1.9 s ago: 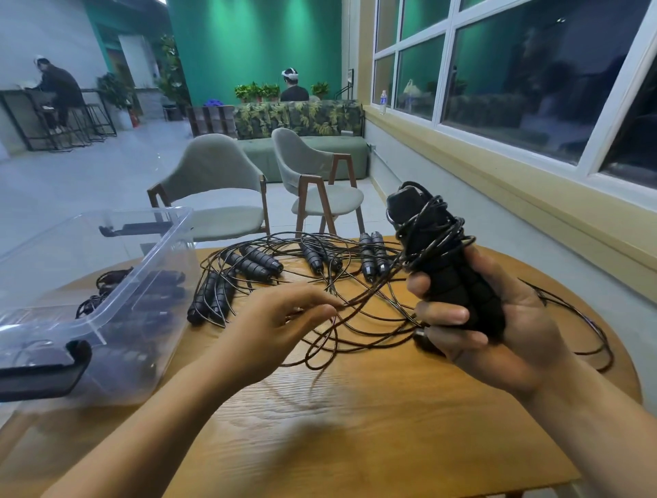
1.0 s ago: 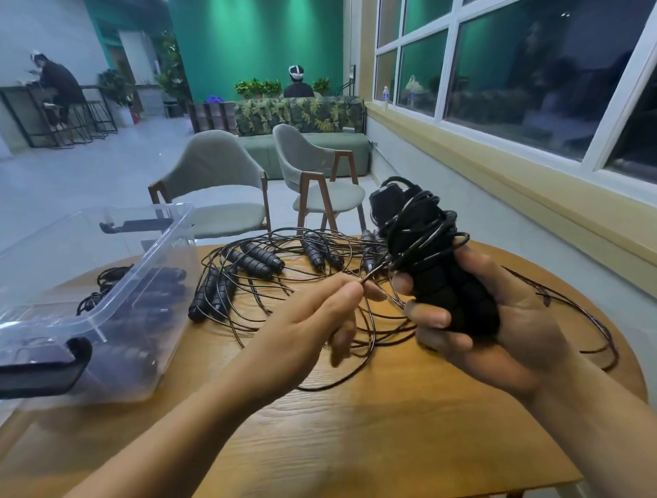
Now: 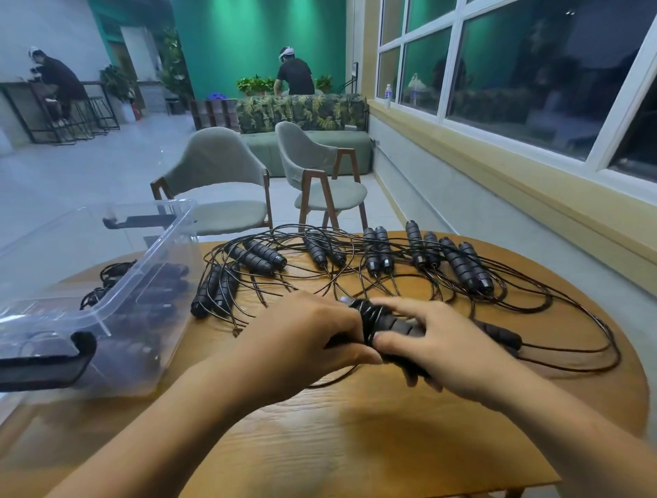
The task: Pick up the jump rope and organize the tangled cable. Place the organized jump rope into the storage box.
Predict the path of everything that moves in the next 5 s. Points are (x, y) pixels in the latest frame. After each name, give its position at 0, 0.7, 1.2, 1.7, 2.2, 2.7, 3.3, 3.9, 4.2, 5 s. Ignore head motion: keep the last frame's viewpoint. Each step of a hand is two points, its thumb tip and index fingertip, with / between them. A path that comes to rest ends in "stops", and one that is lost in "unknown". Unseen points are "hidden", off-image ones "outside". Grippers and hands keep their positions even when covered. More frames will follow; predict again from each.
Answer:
black jump rope with foam handles: (388, 329) (347, 401) (378, 315) (383, 294) (373, 291) (348, 290) (232, 287) (58, 204) (88, 214) (133, 249)
left hand: (383, 358)/(360, 350) (370, 321)/(339, 342) (349, 322)/(359, 344) (369, 322)/(377, 351) (350, 319)/(372, 311) (335, 283)/(351, 282) (237, 295)/(257, 277) (49, 235)/(61, 177) (77, 222)/(91, 208) (127, 258)/(108, 254)
right hand: (376, 337)/(362, 299) (375, 417)/(349, 409) (397, 308)/(360, 315) (391, 295)/(404, 291) (366, 321)/(386, 284) (359, 327)/(368, 281) (254, 272)/(251, 256) (58, 204)/(79, 189) (78, 208)/(107, 196) (120, 248)/(149, 241)

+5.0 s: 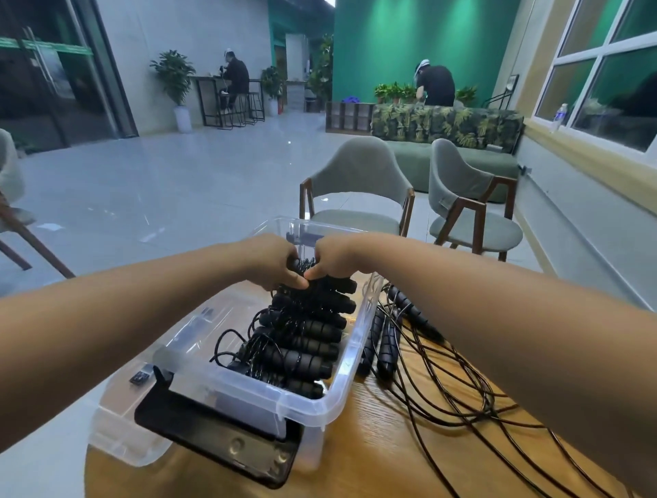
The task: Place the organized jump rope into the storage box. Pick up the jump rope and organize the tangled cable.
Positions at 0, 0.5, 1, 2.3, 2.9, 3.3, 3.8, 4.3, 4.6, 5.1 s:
black jump rope with foam handles: (318, 281) (318, 281) (318, 295) (379, 336) stops
left hand: (306, 287)/(287, 274) (308, 277)/(306, 263) (308, 282)/(307, 275) outside outside outside outside outside outside outside
right hand: (302, 274)/(327, 270) (314, 264)/(328, 257) (327, 280)/(328, 273) outside outside outside outside outside outside outside

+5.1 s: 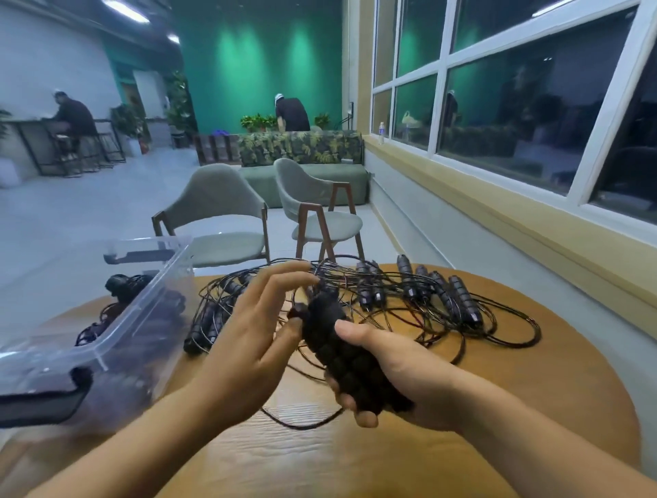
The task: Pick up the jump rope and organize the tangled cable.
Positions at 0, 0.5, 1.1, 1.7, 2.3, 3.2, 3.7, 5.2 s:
black jump rope with foam handles: (349, 354) (313, 385) (306, 362) (314, 351) (315, 344) (319, 427) (303, 388) (316, 431)
left hand: (296, 314)/(319, 285) (277, 313)/(293, 334) (260, 292)/(277, 325) (250, 290)/(291, 335) (306, 354)/(319, 360) (327, 399)/(307, 382) (309, 348)/(296, 367) (327, 383)/(309, 375)
right hand: (334, 327)/(319, 361) (307, 345)/(278, 390) (320, 340)/(284, 364) (334, 329)/(296, 332) (313, 371)/(313, 323) (335, 442)/(314, 424) (336, 412)/(307, 383) (324, 429)/(303, 406)

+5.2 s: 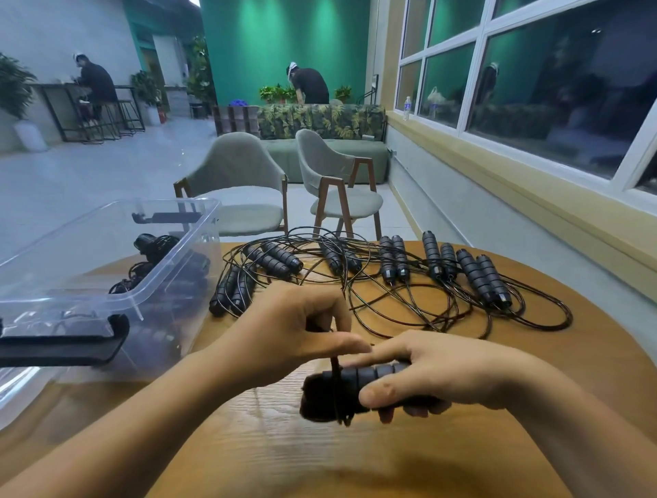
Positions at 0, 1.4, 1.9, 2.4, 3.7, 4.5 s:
black jump rope with foam handles: (359, 390) (394, 274) (385, 310) (382, 393) (401, 264) (385, 320)
left hand: (364, 346)/(345, 337) (353, 311)/(343, 328) (357, 331)/(346, 332) (359, 404)/(338, 370) (347, 296)/(345, 318) (361, 343)/(352, 343)
right hand: (361, 391)/(336, 367) (408, 259)/(390, 244) (383, 313)/(378, 283) (390, 390)/(363, 370) (423, 246)/(386, 245) (376, 326)/(370, 284)

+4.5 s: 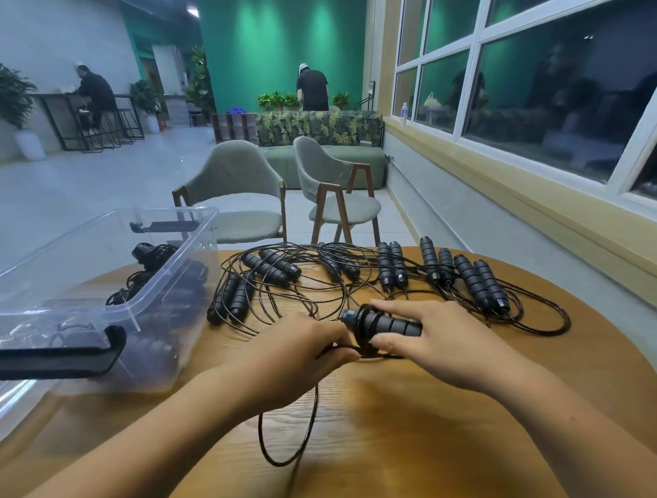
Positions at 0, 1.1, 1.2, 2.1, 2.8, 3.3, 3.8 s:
black jump rope with foam handles: (382, 329) (351, 334) (356, 318) (386, 274) (356, 369) (344, 381) (357, 309)
right hand: (373, 335)/(367, 292) (377, 324)/(348, 344) (381, 312)/(354, 325) (388, 286)/(387, 253) (351, 395)/(340, 359) (369, 372)/(349, 380) (382, 304)/(360, 306)

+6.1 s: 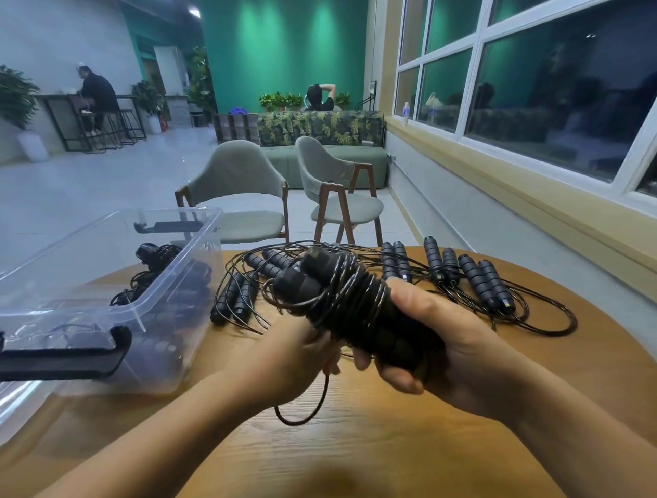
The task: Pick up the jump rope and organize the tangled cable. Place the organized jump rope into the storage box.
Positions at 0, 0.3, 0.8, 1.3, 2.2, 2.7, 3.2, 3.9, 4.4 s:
black jump rope with foam handles: (354, 306) (355, 300) (359, 290) (359, 292) (352, 317) (334, 308) (187, 225) (140, 243) (146, 277)
left hand: (336, 336)/(344, 362) (368, 341)/(378, 357) (370, 331)/(377, 321) (347, 277)/(377, 285) (341, 325)/(355, 309) (310, 334)/(319, 299) (160, 218)/(174, 203) (122, 222)/(127, 237) (145, 263)/(140, 272)
right hand: (388, 289)/(350, 314) (388, 290)/(385, 304) (372, 311)/(391, 277) (368, 323)/(377, 260) (362, 329)/(355, 296) (340, 333)/(340, 283) (187, 231)/(193, 215) (121, 223)/(151, 210) (151, 273)/(153, 260)

